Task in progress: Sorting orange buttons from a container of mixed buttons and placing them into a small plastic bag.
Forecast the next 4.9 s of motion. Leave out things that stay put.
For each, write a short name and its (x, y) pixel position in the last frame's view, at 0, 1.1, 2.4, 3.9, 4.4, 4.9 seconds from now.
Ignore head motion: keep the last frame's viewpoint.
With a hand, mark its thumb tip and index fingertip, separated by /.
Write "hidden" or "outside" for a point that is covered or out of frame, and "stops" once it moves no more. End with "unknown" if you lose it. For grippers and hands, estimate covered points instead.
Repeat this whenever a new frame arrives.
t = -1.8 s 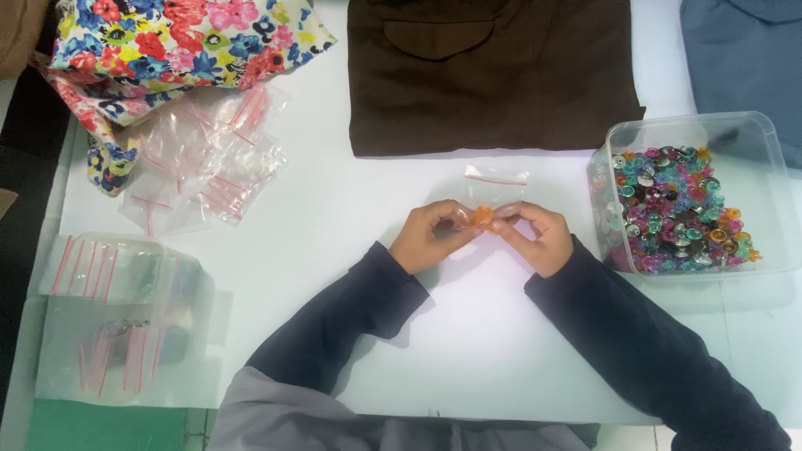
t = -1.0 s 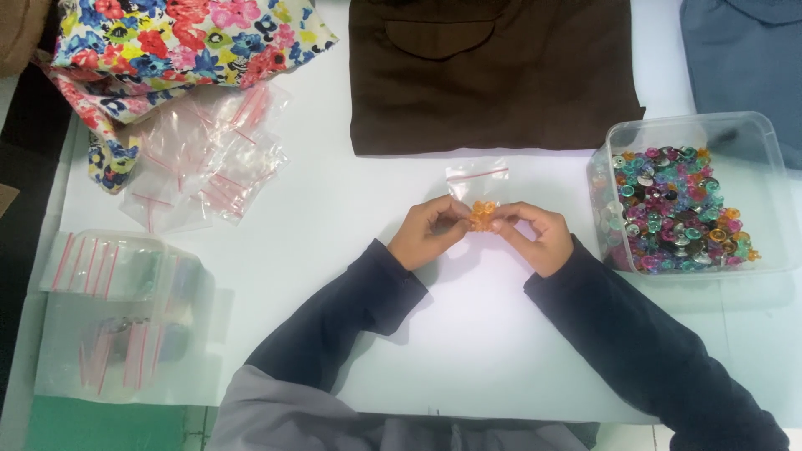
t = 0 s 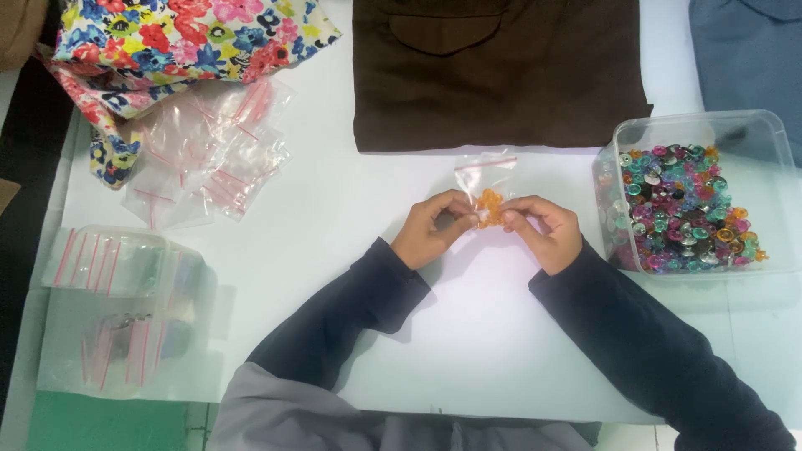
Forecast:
small zip bag with orange buttons: (486, 192) (497, 206) (499, 199) (499, 210) stops
left hand: (478, 220)/(475, 215) (486, 238)/(481, 228) (481, 222)/(481, 214) (485, 237)/(481, 226) (486, 236)/(480, 228) (490, 234)/(490, 220)
right hand: (508, 211)/(502, 211) (490, 225)/(491, 221) (502, 216)/(501, 208) (495, 222)/(494, 221) (487, 233)/(486, 217) (493, 232)/(497, 204)

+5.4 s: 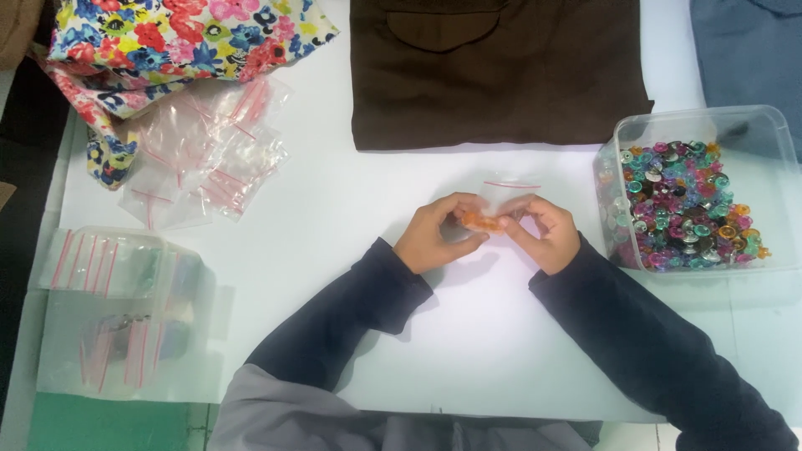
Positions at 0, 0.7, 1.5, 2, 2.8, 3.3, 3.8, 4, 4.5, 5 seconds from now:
small zip bag with orange buttons: (501, 205) (501, 211) (500, 217) (509, 206) (502, 208) (497, 208) (496, 204) (494, 197) (485, 202) (489, 202)
left hand: (488, 239)/(485, 208) (491, 237)/(489, 228) (486, 234)/(484, 228) (491, 234)/(490, 213) (479, 225)/(480, 217) (478, 222)/(478, 210) (481, 223)/(476, 216) (481, 222)/(480, 216) (486, 228)/(484, 226) (484, 223)/(484, 208)
right hand: (499, 219)/(501, 215) (487, 226)/(490, 220) (488, 227)/(490, 228) (495, 221)/(499, 215) (486, 233)/(495, 217) (488, 226)/(492, 218) (506, 210)/(499, 214) (510, 209)/(506, 211) (499, 215)/(502, 219) (511, 208)/(505, 216)

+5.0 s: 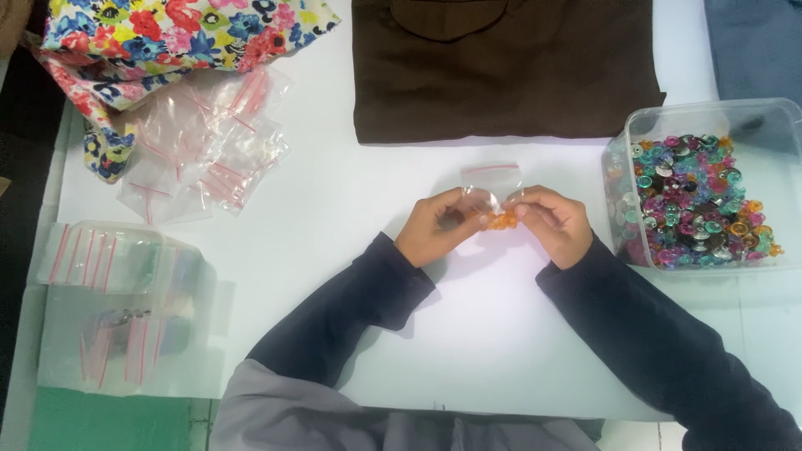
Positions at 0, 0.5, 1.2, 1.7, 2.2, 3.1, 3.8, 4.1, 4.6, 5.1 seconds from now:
right hand: (517, 204)/(510, 212) (510, 216)/(510, 205) (496, 224)/(500, 208) (502, 224)/(504, 203) (503, 221)/(508, 201) (500, 216)/(497, 211) (506, 208)/(501, 207) (523, 197)/(512, 197) (519, 206)/(514, 200) (517, 202)/(516, 199)

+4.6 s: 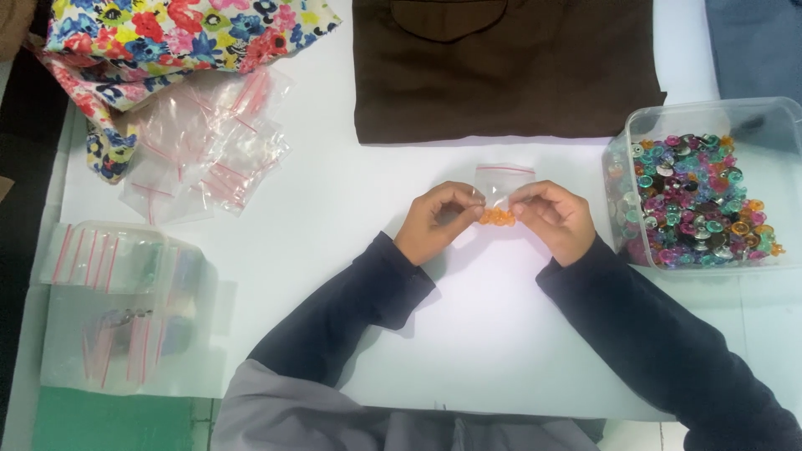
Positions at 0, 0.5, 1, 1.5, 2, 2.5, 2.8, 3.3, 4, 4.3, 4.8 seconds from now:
small zip bag with orange buttons: (501, 195) (502, 198) (497, 204) (496, 203) (497, 201) (495, 227) (497, 226) (493, 227) (491, 231) (484, 242) (485, 247)
left hand: (482, 209)/(481, 207) (480, 208)/(479, 204) (493, 227)/(492, 219) (490, 222)/(493, 219) (479, 202)/(487, 187) (477, 227)/(481, 214) (486, 214)/(485, 201) (474, 200)/(475, 200) (479, 210)/(476, 196) (483, 218)/(481, 213) (486, 223)/(485, 220)
right hand: (517, 205)/(512, 199) (515, 201)/(514, 198) (506, 209)/(507, 209) (503, 216)/(503, 212) (510, 214)/(508, 210) (513, 201)/(508, 200) (515, 198)/(512, 202) (519, 198)/(517, 200) (515, 203)/(516, 205) (501, 216)/(504, 216) (496, 225)/(499, 221)

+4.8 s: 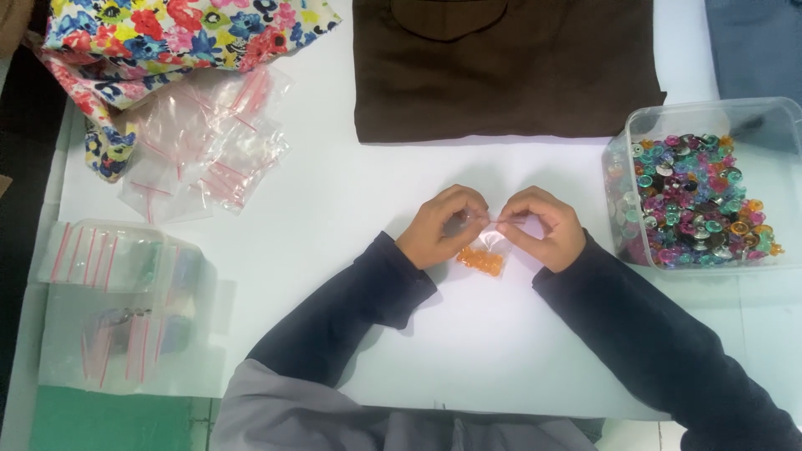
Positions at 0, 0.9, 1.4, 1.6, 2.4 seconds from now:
small zip bag with orange buttons: (485, 246) (478, 248) (407, 258) (279, 281) (140, 282)
left hand: (486, 222)/(485, 219) (485, 229)/(482, 214) (397, 251)/(397, 234) (261, 289)/(261, 277) (47, 308)/(55, 295)
right hand: (496, 224)/(499, 220) (496, 222)/(498, 217) (421, 235)/(420, 229) (298, 271)/(287, 259) (152, 251)/(141, 259)

